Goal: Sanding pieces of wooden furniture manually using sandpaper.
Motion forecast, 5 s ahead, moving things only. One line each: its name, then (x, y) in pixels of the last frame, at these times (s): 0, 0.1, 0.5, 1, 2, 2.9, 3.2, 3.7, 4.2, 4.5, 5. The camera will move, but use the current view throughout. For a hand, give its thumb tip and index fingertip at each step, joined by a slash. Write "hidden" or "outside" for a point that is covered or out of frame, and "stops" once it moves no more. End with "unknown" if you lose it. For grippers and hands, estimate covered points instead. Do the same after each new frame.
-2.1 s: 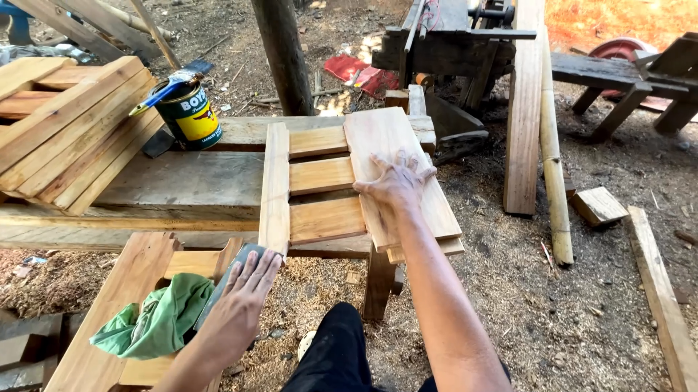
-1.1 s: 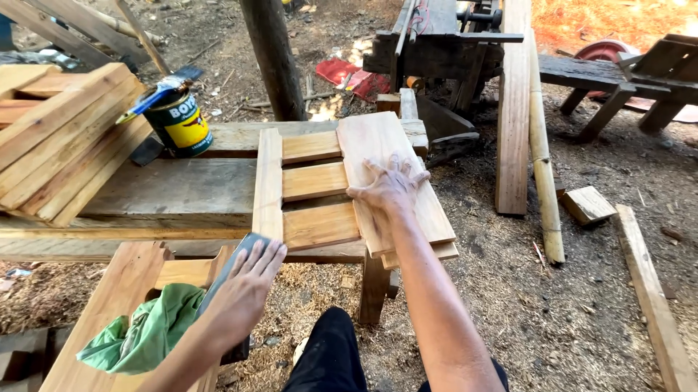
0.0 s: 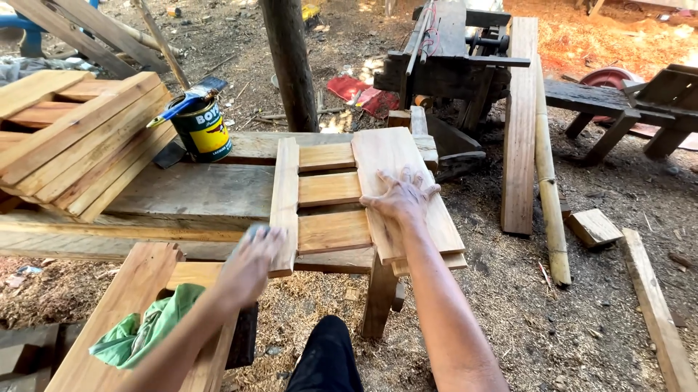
dark gray sandpaper sheet: (249, 238) (234, 268) (236, 230) (242, 222) (259, 242) (262, 230) (260, 230) (256, 216) (254, 208) (253, 231) (249, 227)
left hand: (258, 256)/(278, 227) (235, 294)/(271, 254) (260, 238)/(274, 216) (259, 226)/(279, 206) (272, 270)/(287, 232) (288, 250)/(296, 222) (283, 248)/(302, 217) (274, 232)/(295, 204) (272, 221)/(297, 196) (267, 243)/(294, 222) (269, 239)/(292, 214)

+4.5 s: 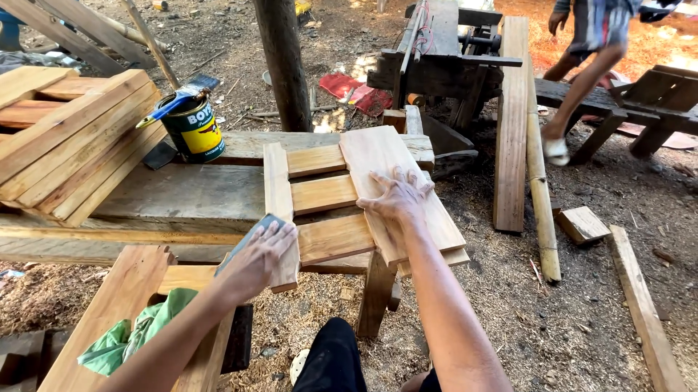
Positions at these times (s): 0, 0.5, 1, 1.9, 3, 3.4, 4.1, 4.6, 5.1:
dark gray sandpaper sheet: (252, 236) (248, 232) (241, 196) (261, 228) (254, 155) (258, 185) (263, 167) (266, 220) (254, 185)
left hand: (267, 248)/(294, 226) (269, 243)/(291, 218) (270, 206)/(288, 182) (281, 251)/(288, 224) (296, 162)/(270, 143) (311, 201)/(286, 170) (309, 175)/(287, 155) (311, 248)/(293, 212) (296, 197)/(282, 170)

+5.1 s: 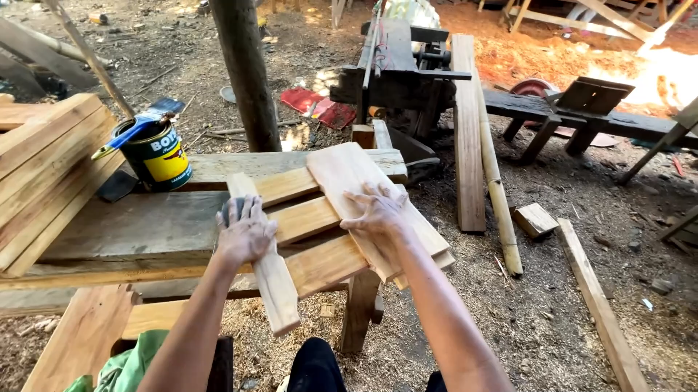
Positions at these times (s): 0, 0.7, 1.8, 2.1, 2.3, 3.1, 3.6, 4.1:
slatted wooden chair back panel: (326, 216) (323, 224) (316, 220) (317, 219) (313, 228) (310, 243) (312, 229) (312, 227)
dark gray sandpaper sheet: (230, 212) (235, 238) (242, 206) (243, 207) (234, 220) (216, 264) (229, 262) (244, 237)
left hand: (276, 221)/(259, 194) (272, 252)/(257, 224) (270, 216)/(254, 190) (262, 221)/(252, 193) (254, 232)/(244, 203) (256, 265)/(232, 240) (261, 271)/(244, 246) (247, 255)/(243, 245)
right hand: (339, 231)/(346, 194) (276, 327)/(298, 268) (269, 334)/(292, 262) (277, 338)/(293, 267) (288, 352)/(298, 277) (341, 370)/(340, 307) (353, 326)/(353, 290) (367, 279)/(372, 241)

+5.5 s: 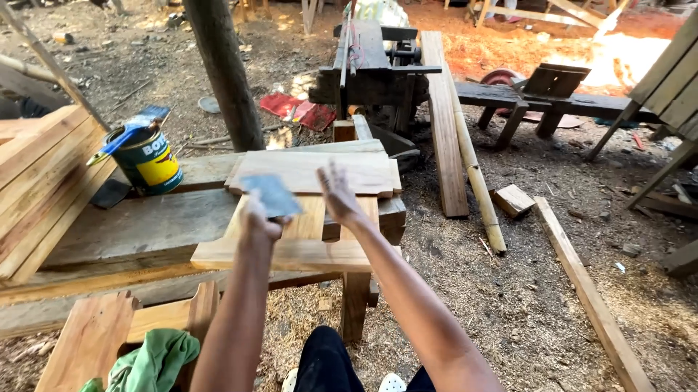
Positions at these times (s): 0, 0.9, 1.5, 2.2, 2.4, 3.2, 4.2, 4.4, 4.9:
dark gray sandpaper sheet: (270, 196) (235, 185) (242, 228) (242, 218) (242, 218) (248, 228) (241, 218) (247, 217) (247, 220)
left hand: (260, 184)/(276, 182) (227, 207)/(215, 191) (259, 243)/(255, 220) (274, 212)/(268, 206) (274, 214)/(269, 190) (259, 242)/(262, 224) (261, 225)/(265, 202) (254, 232)/(263, 211) (252, 234)/(262, 214)
right hand: (315, 171)/(327, 157) (315, 265)/(325, 224) (314, 270)/(329, 224) (305, 282)/(314, 230) (306, 283)/(313, 230) (304, 280)/(312, 230) (299, 279)/(308, 232) stops

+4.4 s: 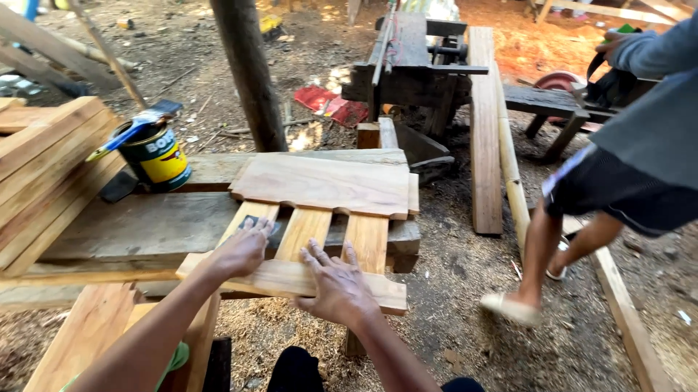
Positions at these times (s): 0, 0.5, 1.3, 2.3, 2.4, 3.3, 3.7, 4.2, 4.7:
dark gray sandpaper sheet: (251, 226) (251, 229) (252, 219) (247, 222) (244, 236) (251, 217) (261, 214) (256, 218) (236, 216)
left hand: (255, 243)/(269, 220) (254, 244)/(268, 223) (263, 227)/(274, 205) (270, 227)/(276, 206) (260, 242)/(271, 215) (270, 225)/(280, 204) (267, 233)/(282, 209) (252, 232)/(272, 215) (239, 230)/(254, 211)

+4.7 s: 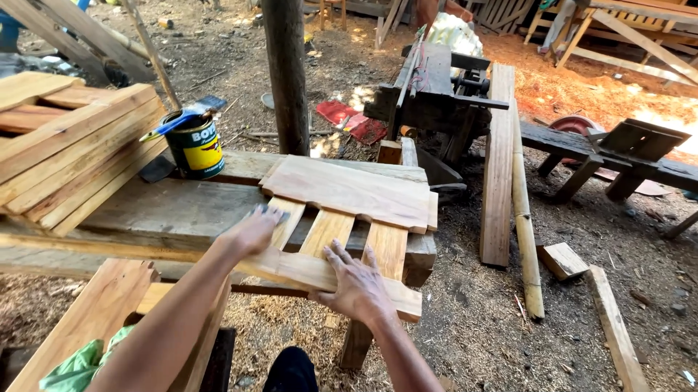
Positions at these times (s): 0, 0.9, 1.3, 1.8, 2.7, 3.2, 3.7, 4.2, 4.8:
slatted wooden chair back panel: (333, 221) (332, 223) (337, 225) (341, 224) (346, 224) (338, 222) (322, 237) (327, 238) (329, 233)
dark gray sandpaper sheet: (260, 213) (260, 229) (251, 242) (241, 250) (393, 259) (390, 243) (382, 243) (385, 247) (375, 234)
left hand: (261, 227)/(277, 211) (262, 243)/(261, 246) (270, 250)/(266, 244) (280, 249)/(276, 242) (332, 227)/(320, 220) (303, 235)/(280, 236) (297, 233)/(275, 211) (298, 207)/(277, 188) (298, 206)/(276, 186)
right hand: (306, 298)/(330, 248) (306, 303)/(330, 251) (321, 309)/(337, 250) (331, 290)/(340, 248) (385, 238)/(394, 230) (372, 254)/(392, 224) (375, 258)/(386, 230) (376, 264)/(382, 237) (366, 244)/(367, 223)

